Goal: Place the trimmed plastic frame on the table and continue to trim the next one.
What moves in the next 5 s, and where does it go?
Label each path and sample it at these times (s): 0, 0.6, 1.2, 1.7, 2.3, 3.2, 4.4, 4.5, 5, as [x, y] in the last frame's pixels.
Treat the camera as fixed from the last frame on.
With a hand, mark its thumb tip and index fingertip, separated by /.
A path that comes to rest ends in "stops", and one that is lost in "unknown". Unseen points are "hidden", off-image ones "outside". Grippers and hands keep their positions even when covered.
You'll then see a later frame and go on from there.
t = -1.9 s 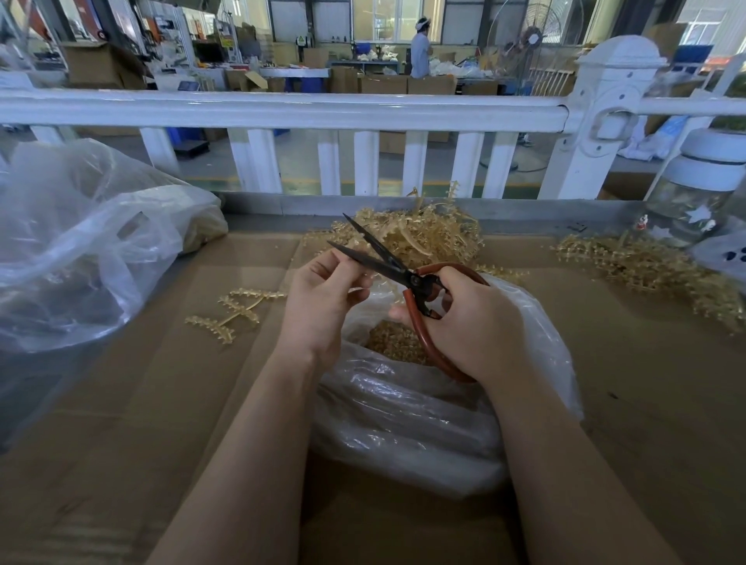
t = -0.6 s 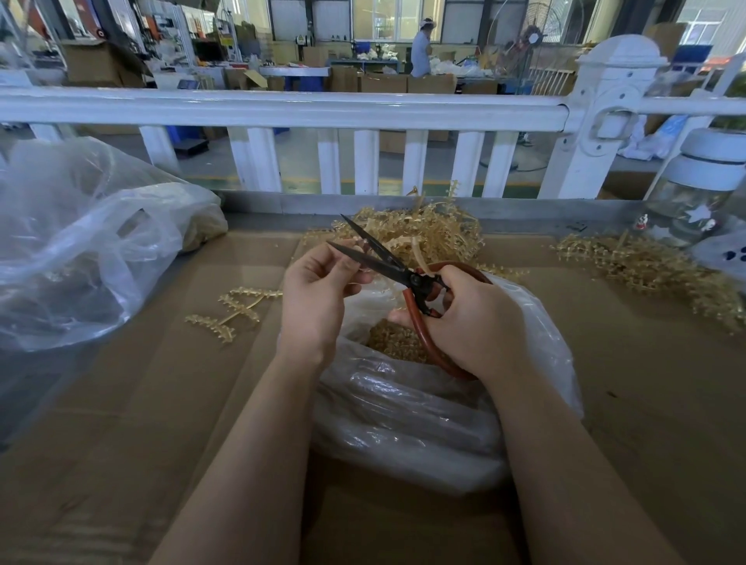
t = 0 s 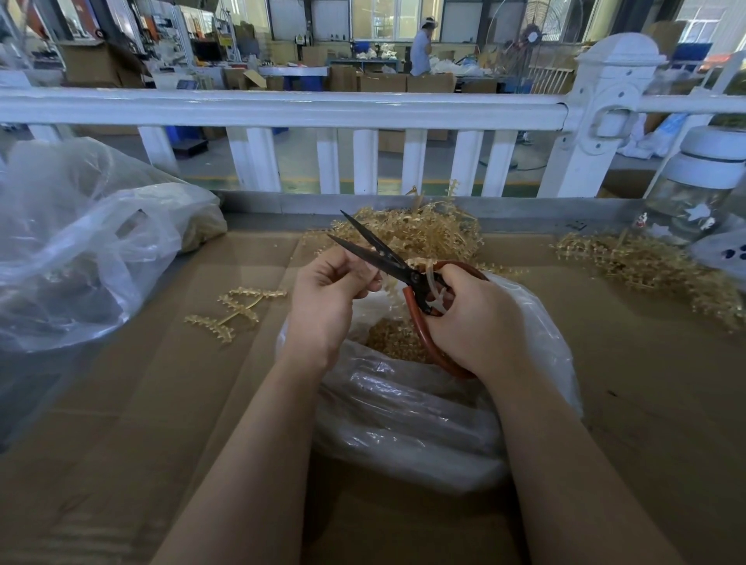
red-handled scissors: [414, 277] [412, 278] [412, 280] [415, 271] [412, 276] [455, 247] [420, 267] [414, 268] [413, 275]
gold plastic branched frame: [382, 275] [384, 278] [382, 277] [368, 266] [351, 256] [410, 267] [336, 242] [334, 243] [339, 253]
left hand: [367, 269]/[375, 276] [365, 269]/[382, 261] [366, 268]/[381, 262] [348, 254]/[355, 254] [314, 247]/[315, 250] [395, 281]/[398, 246] [359, 243]/[362, 242] [363, 246]/[365, 242] [362, 255]/[364, 257]
right hand: [408, 290]/[438, 307] [405, 291]/[430, 304] [405, 292]/[430, 310] [403, 291]/[415, 308] [389, 295]/[404, 311] [427, 292]/[423, 279] [389, 289]/[421, 284] [384, 294]/[418, 287] [383, 305]/[420, 282]

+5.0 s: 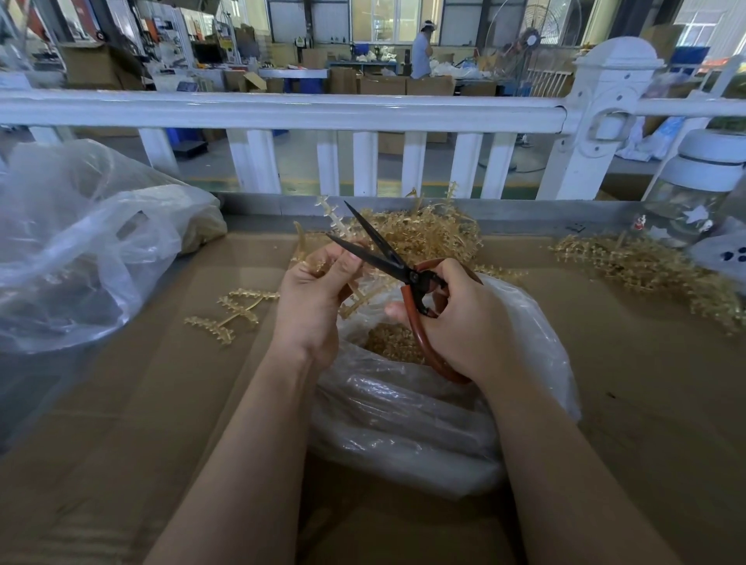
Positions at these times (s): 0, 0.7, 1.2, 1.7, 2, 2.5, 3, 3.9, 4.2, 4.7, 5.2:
red-handled scissors: [413, 277] [414, 279] [414, 278] [415, 279] [414, 278] [416, 278] [442, 253] [432, 257] [429, 259] [413, 280] [413, 283]
gold plastic branched frame: [339, 255] [341, 255] [341, 253] [343, 254] [342, 252] [351, 254] [371, 273] [370, 281] [363, 268] [339, 262] [339, 266]
left hand: [362, 258]/[364, 259] [364, 261]/[367, 258] [365, 257]/[368, 259] [362, 256]/[365, 261] [362, 257]/[363, 262] [373, 261]/[371, 258] [385, 275]/[387, 271] [394, 279]/[376, 275] [381, 273]/[369, 268] [365, 268]/[348, 264] [362, 275]/[347, 264]
right hand: [383, 307]/[420, 284] [389, 303]/[424, 282] [389, 302]/[426, 292] [387, 304]/[428, 300] [386, 303]/[417, 287] [388, 300]/[435, 301] [411, 273]/[421, 293] [406, 279]/[414, 287] [403, 282]/[410, 290] [389, 302]/[413, 309] [391, 304]/[410, 287]

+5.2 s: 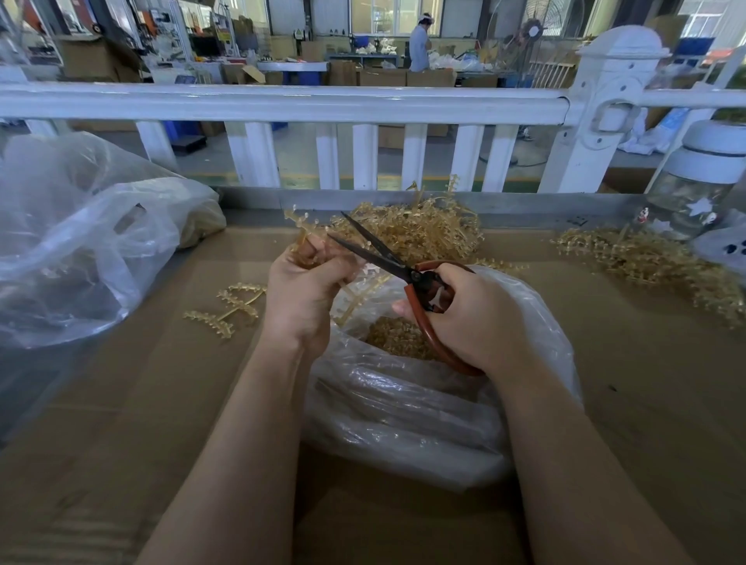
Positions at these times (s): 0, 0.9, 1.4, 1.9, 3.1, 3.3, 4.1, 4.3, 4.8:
gold plastic branched frame: [339, 259] [333, 259] [332, 258] [331, 258] [331, 260] [329, 259] [329, 261] [329, 261] [345, 273]
left hand: [362, 268]/[347, 257] [361, 266]/[354, 251] [357, 265]/[349, 254] [354, 264]/[350, 256] [360, 273]/[354, 251] [359, 273]/[352, 253] [358, 274]/[356, 248] [358, 272]/[358, 248] [378, 279]/[366, 267]
right hand: [392, 297]/[410, 280] [388, 298]/[416, 296] [391, 302]/[411, 294] [390, 304]/[405, 289] [388, 305]/[414, 296] [388, 304]/[413, 300] [387, 312]/[400, 292] [386, 313]/[398, 292] [388, 296]/[407, 298]

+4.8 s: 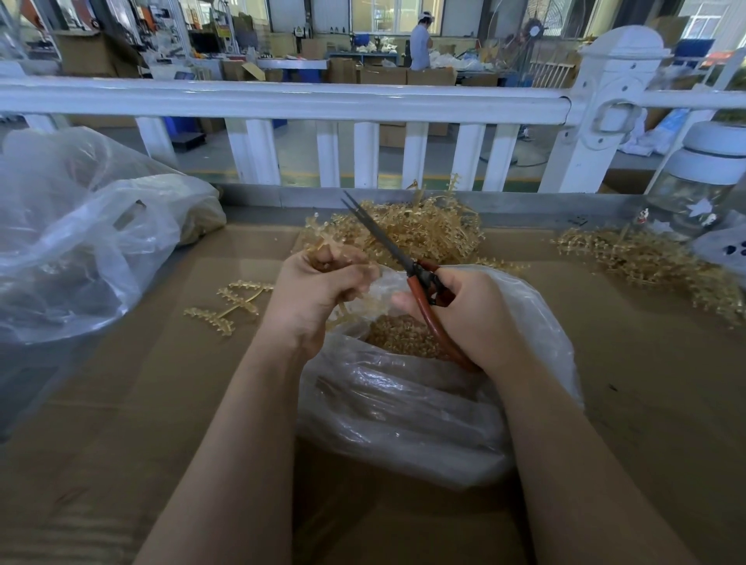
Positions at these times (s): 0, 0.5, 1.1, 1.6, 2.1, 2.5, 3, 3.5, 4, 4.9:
red-handled scissors: [415, 271] [425, 256] [430, 252] [428, 256] [414, 274] stops
gold plastic branched frame: [346, 271] [370, 283] [370, 286] [367, 284] [366, 282] [366, 281] [372, 282] [377, 286] stops
left hand: [379, 277]/[367, 266] [403, 291]/[399, 284] [381, 270]/[380, 274] [371, 255]/[369, 265] [367, 259]/[375, 256] [367, 259]/[374, 255] [375, 261]/[382, 256] [358, 248]/[368, 252] [360, 256]/[373, 250] [354, 252]/[367, 253]
right hand: [389, 294]/[408, 297] [401, 281]/[406, 292] [412, 278]/[419, 292] [399, 277]/[416, 275] [387, 299]/[416, 284] [387, 299]/[415, 285] [394, 291]/[414, 277] [391, 296]/[417, 286] [387, 296]/[415, 284] [385, 304]/[408, 293]

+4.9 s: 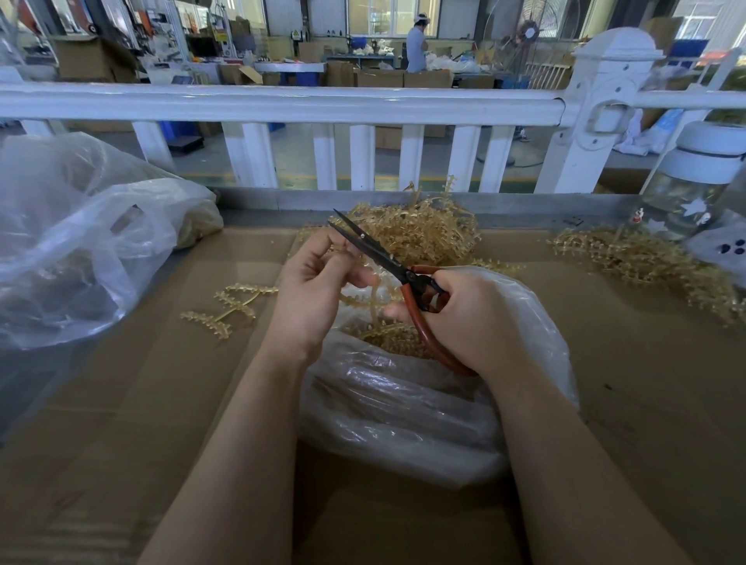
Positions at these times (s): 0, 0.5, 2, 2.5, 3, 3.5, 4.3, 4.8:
red-handled scissors: [409, 277] [409, 278] [417, 263] [462, 235] [462, 234] [463, 233] [448, 244] [435, 249]
gold plastic branched frame: [373, 289] [376, 292] [387, 291] [408, 262] [404, 261] [400, 253] [377, 252] [380, 255]
left hand: [349, 255]/[363, 255] [351, 259]/[364, 258] [372, 245]/[372, 257] [428, 311]/[415, 297] [401, 295]/[398, 286] [415, 290]/[409, 292] [394, 274]/[394, 279] [399, 274]/[401, 278]
right hand: [380, 306]/[404, 294] [381, 306]/[399, 285] [395, 292]/[403, 296] [427, 260]/[433, 275] [426, 260]/[429, 269] [423, 258]/[426, 261] [416, 273]/[416, 274] [406, 279]/[408, 283]

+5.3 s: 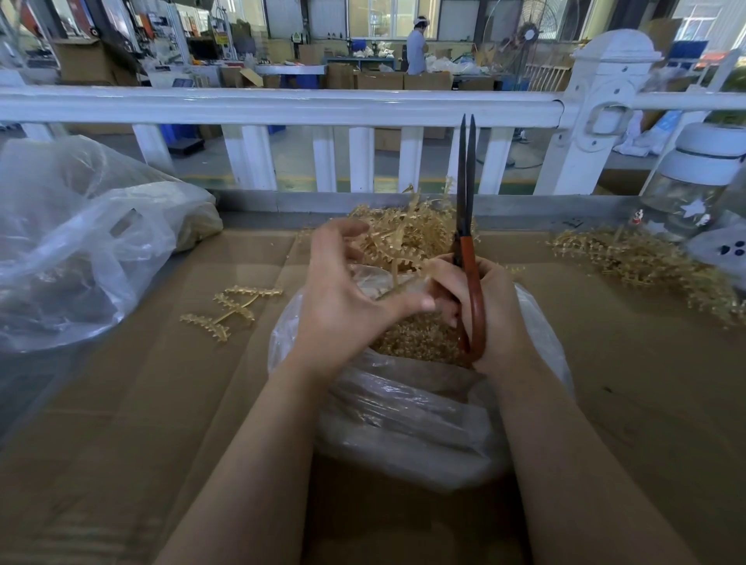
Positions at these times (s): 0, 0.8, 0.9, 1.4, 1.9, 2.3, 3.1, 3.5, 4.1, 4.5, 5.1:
red-handled scissors: [464, 238] [418, 263] [414, 264] [427, 258] [411, 278] stops
gold plastic branched frame: [401, 263] [336, 245] [329, 244] [316, 240] [326, 242] [326, 244] [326, 243] [327, 243] [340, 246] stops
left hand: [434, 296]/[370, 229] [346, 244]/[353, 249] [341, 242]/[349, 247] [338, 250]/[334, 245] [346, 259]/[348, 249] [348, 260]/[352, 252] [348, 256]/[351, 245] [354, 261]/[353, 250] [366, 260]/[348, 242] [362, 264]/[361, 260] [363, 263]/[358, 266]
right hand: [423, 262]/[425, 270] [386, 287]/[407, 290] [384, 290]/[406, 293] [401, 276]/[416, 280] [388, 300]/[414, 285] [387, 298]/[417, 294] [386, 300]/[415, 300] [388, 299]/[416, 291] stops

